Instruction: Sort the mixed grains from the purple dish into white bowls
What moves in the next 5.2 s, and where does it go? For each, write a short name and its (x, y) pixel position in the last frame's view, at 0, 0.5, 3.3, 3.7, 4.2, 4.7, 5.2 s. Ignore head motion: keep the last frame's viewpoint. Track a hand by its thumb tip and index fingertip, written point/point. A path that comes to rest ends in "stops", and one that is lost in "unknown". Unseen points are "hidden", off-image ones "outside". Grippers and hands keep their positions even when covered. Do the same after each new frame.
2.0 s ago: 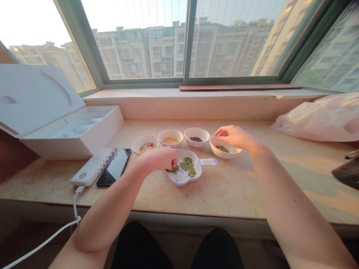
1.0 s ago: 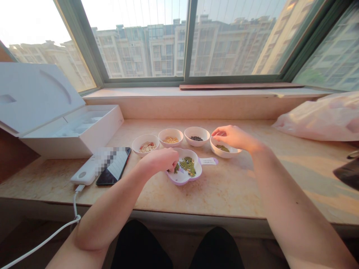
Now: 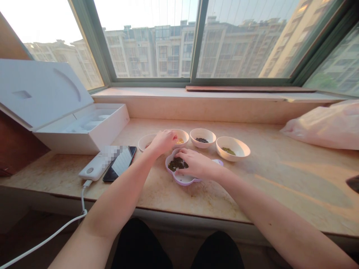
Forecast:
left hand: (175, 139)/(174, 145) (178, 140)/(178, 146) (190, 170)/(187, 175) (190, 171)/(185, 174) (189, 169)/(187, 174) (188, 169)/(185, 174) (187, 167)/(184, 173)
right hand: (176, 173)/(174, 163) (176, 164)/(177, 166) (223, 143)/(218, 142) (223, 141)/(218, 142) (209, 137)/(207, 140) (195, 152)/(195, 157) (195, 153)/(194, 157)

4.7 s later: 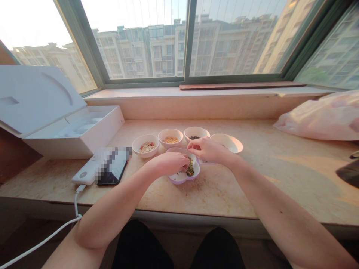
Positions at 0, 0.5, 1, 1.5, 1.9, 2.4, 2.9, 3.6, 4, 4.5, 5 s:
pinch of green mung beans: hidden hidden hidden hidden hidden (176, 158) (176, 155) (196, 134) (220, 139) hidden hidden
left hand: (183, 168)/(180, 173) (183, 166)/(180, 172) (184, 167)/(184, 172) (181, 144)/(180, 151) (168, 135)/(169, 141) (171, 136)/(173, 141) (171, 136)/(173, 142) (175, 142)/(180, 148) (185, 172)/(186, 175) (188, 172)/(187, 177) (184, 169)/(180, 175)
right hand: (190, 151)/(190, 156) (189, 151)/(189, 155) (190, 151)/(189, 155) (190, 148)/(187, 152) (177, 172)/(173, 162) (180, 158)/(176, 163) (181, 155)/(173, 158) (199, 135)/(194, 136) (222, 141)/(219, 142) (215, 136)/(213, 138) (206, 138)/(205, 141)

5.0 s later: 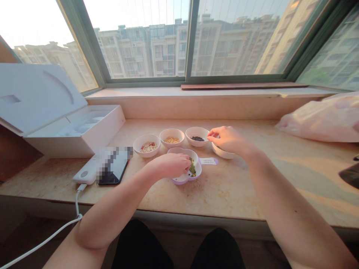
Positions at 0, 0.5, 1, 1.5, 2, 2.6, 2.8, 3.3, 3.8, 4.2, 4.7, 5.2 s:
pinch of green mung beans: hidden hidden hidden hidden hidden hidden hidden (172, 160) (172, 154) (175, 153) (218, 129) (218, 136)
left hand: (186, 169)/(182, 175) (185, 173)/(182, 176) (185, 175)/(183, 175) (187, 172)/(184, 176) (185, 164)/(183, 168) (170, 135)/(172, 139) (170, 135)/(172, 139) (172, 137)/(174, 141) (172, 137)/(174, 141) (172, 137)/(174, 141) (179, 152)/(180, 159) (188, 162)/(189, 167)
right hand: (208, 138)/(207, 141) (192, 149)/(193, 155) (190, 152)/(191, 157) (190, 151)/(192, 156) (192, 152)/(188, 157) (176, 173)/(177, 165) (168, 168)/(174, 161) (172, 162)/(171, 164) (179, 159)/(168, 158) (178, 157)/(171, 158) (219, 130)/(216, 132) (219, 138)/(218, 140)

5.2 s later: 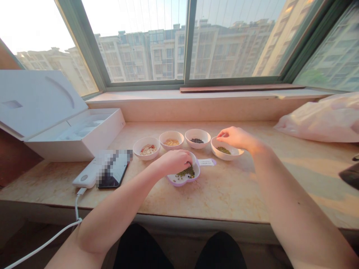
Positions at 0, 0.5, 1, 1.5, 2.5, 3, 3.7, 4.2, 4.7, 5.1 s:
pinch of green mung beans: hidden hidden hidden hidden (175, 162) (185, 152) (199, 136) (219, 139) hidden hidden
left hand: (188, 164)/(189, 170) (189, 165)/(187, 170) (184, 150)/(182, 157) (169, 137)/(170, 141) (169, 138)/(171, 140) (172, 138)/(175, 140) (180, 146)/(183, 150) (187, 162)/(186, 167) (188, 164)/(186, 169) (184, 167)/(182, 170)
right hand: (219, 139)/(217, 141) (214, 137)/(214, 140) (200, 138)/(199, 142) (181, 180)/(180, 175) (182, 167)/(173, 169) (188, 157)/(183, 156) (201, 139)/(198, 139) (223, 141)/(218, 141) (215, 141)/(213, 143) (207, 141)/(206, 142)

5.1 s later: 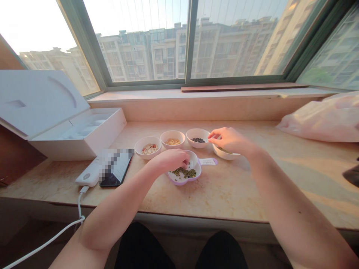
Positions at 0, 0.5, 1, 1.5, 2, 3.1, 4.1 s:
left hand: (185, 166)/(184, 170) (186, 167)/(184, 171) (189, 170)/(189, 172) (189, 170)/(186, 172) (189, 169)/(185, 172) (172, 137)/(173, 141) (175, 138)/(176, 142)
right hand: (209, 140)/(207, 142) (207, 140)/(206, 143) (206, 141)/(204, 143) (206, 141)/(204, 144) (196, 148)/(197, 151) (174, 177)/(171, 167) (180, 162)/(174, 166)

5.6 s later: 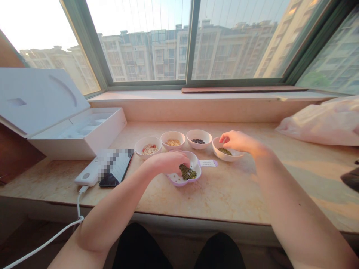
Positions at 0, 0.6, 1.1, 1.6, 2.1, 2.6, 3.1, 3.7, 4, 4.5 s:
left hand: (180, 174)/(187, 174) (167, 163)/(170, 169) (170, 143)/(175, 147) (168, 157)/(169, 163) (174, 161)/(179, 166) (168, 159)/(173, 166) (172, 161)/(176, 164) (171, 162)/(173, 165) (171, 162)/(174, 162) (171, 161)/(175, 163)
right hand: (224, 146)/(220, 146) (195, 147)/(192, 149) (172, 170)/(166, 177) (186, 156)/(181, 163) (189, 156)/(182, 162) stops

